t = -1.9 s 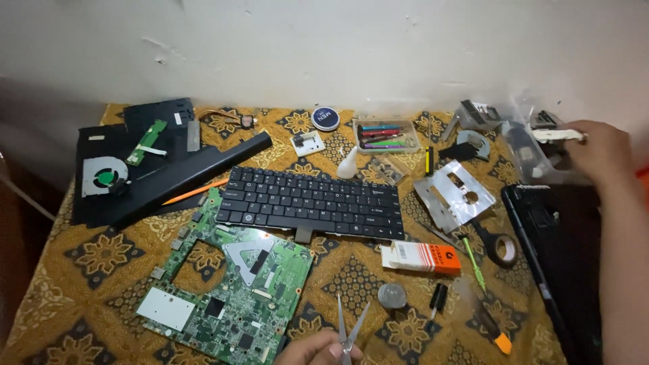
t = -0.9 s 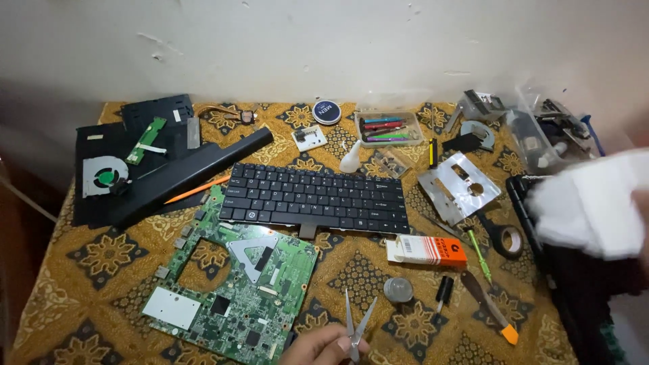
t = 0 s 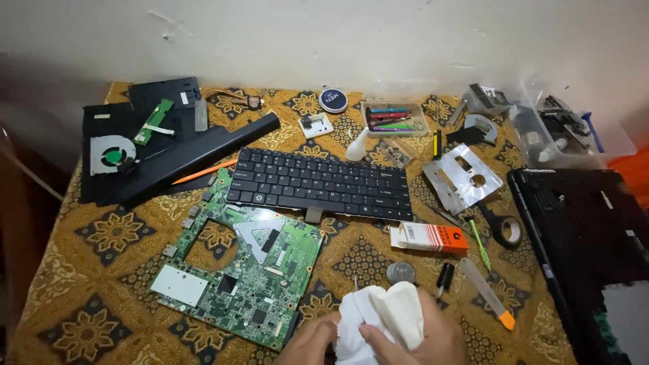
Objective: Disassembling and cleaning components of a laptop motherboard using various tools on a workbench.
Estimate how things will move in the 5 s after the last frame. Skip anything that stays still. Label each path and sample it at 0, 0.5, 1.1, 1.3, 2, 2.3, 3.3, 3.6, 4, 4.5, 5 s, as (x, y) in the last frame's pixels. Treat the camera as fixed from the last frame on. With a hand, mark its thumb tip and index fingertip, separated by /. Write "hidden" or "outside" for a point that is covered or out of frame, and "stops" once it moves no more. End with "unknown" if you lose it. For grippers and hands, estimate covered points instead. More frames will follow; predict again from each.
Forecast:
scissors with black and pink handles: (356, 289) hidden hidden hidden (357, 328) (361, 335) (369, 338) (370, 343) (364, 340) (359, 332) (353, 322)
white tissue: (380, 319) (390, 307) (395, 311) (397, 308) (438, 308) (414, 323) (399, 316) (405, 314) (399, 315) (459, 314) (390, 335)
left hand: (336, 342)/(340, 339) (346, 311)/(348, 319) (352, 314)/(336, 344) (351, 312)/(362, 336) (338, 310)/(368, 333) (363, 351)/(371, 340) (370, 343)/(358, 314) (371, 347)/(357, 316) (367, 343)/(351, 320) (360, 333)/(345, 317) (352, 334)/(342, 310)
right hand: (369, 320)/(390, 287) (365, 313)/(396, 277) (372, 320)/(406, 283) (370, 310)/(407, 279) (415, 313)/(451, 300) (391, 327)/(423, 301) (371, 336)/(389, 305) (383, 333)/(402, 301) (374, 328)/(392, 301) (412, 308)/(458, 309) (363, 336)/(381, 328)

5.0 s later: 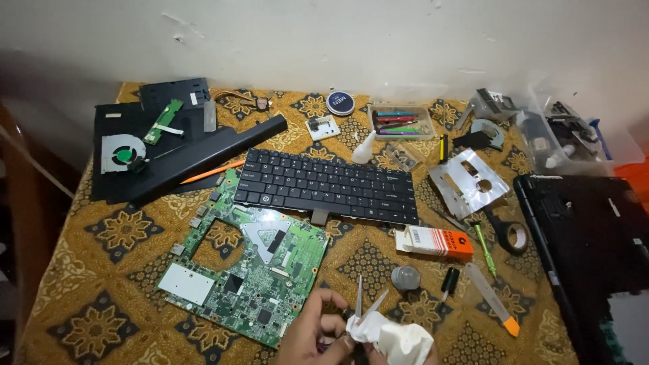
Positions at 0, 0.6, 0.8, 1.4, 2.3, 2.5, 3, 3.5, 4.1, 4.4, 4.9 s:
scissors with black and pink handles: (358, 323) (361, 329) (362, 334) (362, 342) (363, 339) (362, 342) (363, 339) (354, 329) (349, 322) (348, 322) (353, 332)
white tissue: (393, 338) (411, 332) (409, 324) (417, 320) (423, 313) (413, 322) (406, 340) (399, 358) (395, 344) (394, 342) (421, 352)
left hand: (357, 335)/(348, 311) (353, 344)/(351, 315) (353, 339)/(349, 317) (363, 341)/(354, 320) (362, 340)/(348, 316) (361, 339)/(351, 318) (358, 348)/(351, 318) (361, 344)/(354, 341) (354, 339)/(351, 333) (354, 331)/(344, 338) (358, 344)/(343, 340)
right hand: (367, 338)/(385, 330) (388, 329)/(387, 308) (381, 325)/(402, 307) (378, 329)/(419, 317) (381, 323)/(421, 321) (377, 329)/(415, 320) unknown

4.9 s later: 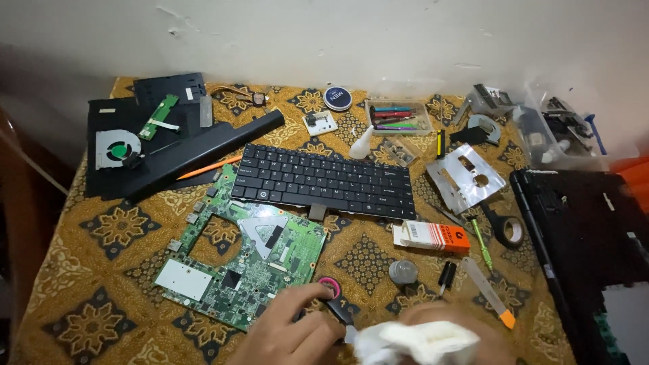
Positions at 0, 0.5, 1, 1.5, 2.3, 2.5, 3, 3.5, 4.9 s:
scissors with black and pink handles: (348, 324) (338, 319) (351, 346) (348, 346) (342, 335) (345, 336) (345, 335) (341, 314) hidden
white tissue: (416, 343) (384, 334) (422, 311) (566, 234) (566, 150) (553, 149) (522, 146) (530, 160) (530, 160)
left hand: (353, 336)/(338, 332) (356, 342)/(341, 340) (351, 342)/(334, 343) (346, 340)/(341, 340) (355, 339)/(340, 328) (355, 336)/(339, 331) (354, 337)/(337, 329) (337, 317)/(332, 319) unknown
right hand: (394, 319)/(391, 297) (375, 336)/(376, 324) (416, 346)/(408, 317) (534, 256)/(567, 230) (558, 149)/(566, 141) (552, 145)/(558, 137) (519, 148)/(537, 136) (533, 164)/(535, 163) unknown

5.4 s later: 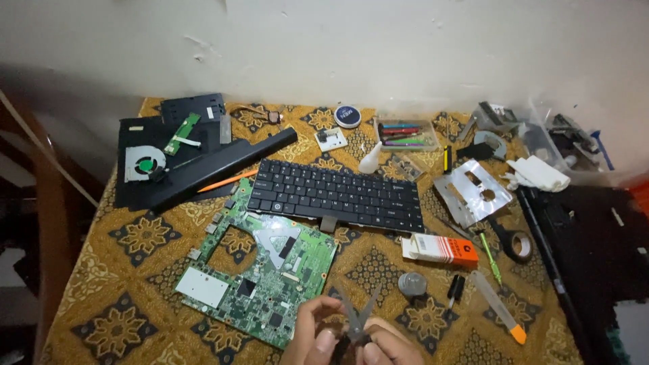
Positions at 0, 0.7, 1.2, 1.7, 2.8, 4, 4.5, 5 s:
scissors with black and pink handles: (357, 328) (377, 326) (376, 320) (375, 319) (380, 333) outside outside outside
left hand: (330, 329)/(342, 314) (337, 306)/(343, 290) (356, 339)/(373, 312) (350, 333)/(382, 314) (379, 351)/(383, 316) outside/(345, 354) outside outside
right hand: (357, 348)/(347, 354) (349, 348)/(345, 336) (348, 359)/(361, 345) (350, 352)/(366, 341) (372, 358)/(360, 352) outside unknown

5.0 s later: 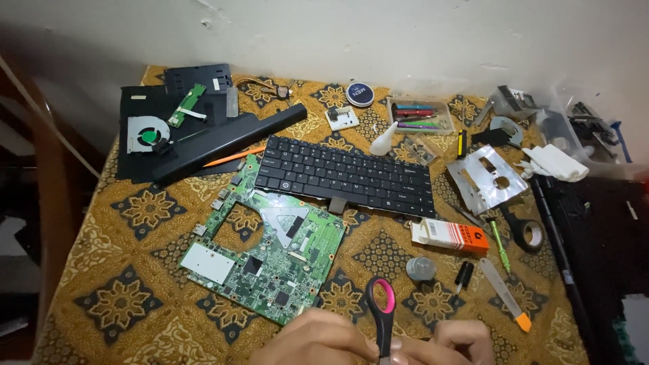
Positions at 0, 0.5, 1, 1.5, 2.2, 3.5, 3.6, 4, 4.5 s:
scissors with black and pink handles: (384, 357) (379, 356) (378, 351) (373, 345) (378, 348) (363, 357) (364, 353) (375, 346) (377, 354)
left hand: outside outside outside (366, 364)/(384, 358) (384, 348)/(381, 336) (364, 316)/(354, 331) (367, 315)/(354, 331) (373, 342)/(369, 317) (372, 358)/(370, 331)
right hand: (394, 348)/(390, 335) (382, 354)/(379, 339) (384, 346)/(380, 334) (378, 352)/(371, 349) (358, 360)/(351, 342) (376, 336)/(372, 342) (378, 336)/(374, 342) (381, 331)/(379, 328) (383, 341)/(380, 333)

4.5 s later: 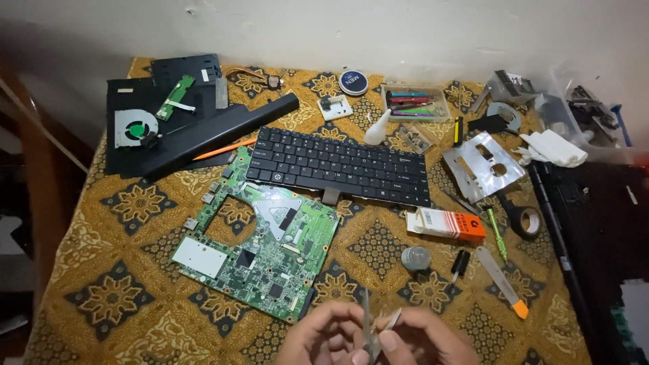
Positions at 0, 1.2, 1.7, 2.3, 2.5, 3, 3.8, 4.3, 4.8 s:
scissors with black and pink handles: (372, 346) (367, 352) (366, 344) (365, 341) (365, 340) (364, 336) (354, 319) (352, 319) (346, 314)
left hand: (367, 350)/(366, 323) (366, 348)/(367, 330) (368, 346)/(366, 335) (360, 340)/(364, 329) (362, 342)/(362, 331) (365, 333)/(365, 326) (345, 353)/(350, 324) (343, 339)/(347, 321) (347, 321)/(346, 334)
right hand: (379, 332)/(375, 325) (371, 340)/(368, 330) (367, 333)/(368, 340) (373, 331)/(364, 333) (372, 329)/(367, 331) (369, 324)/(369, 328) (369, 322)/(373, 305) (356, 342)/(354, 328) (349, 325)/(342, 334)

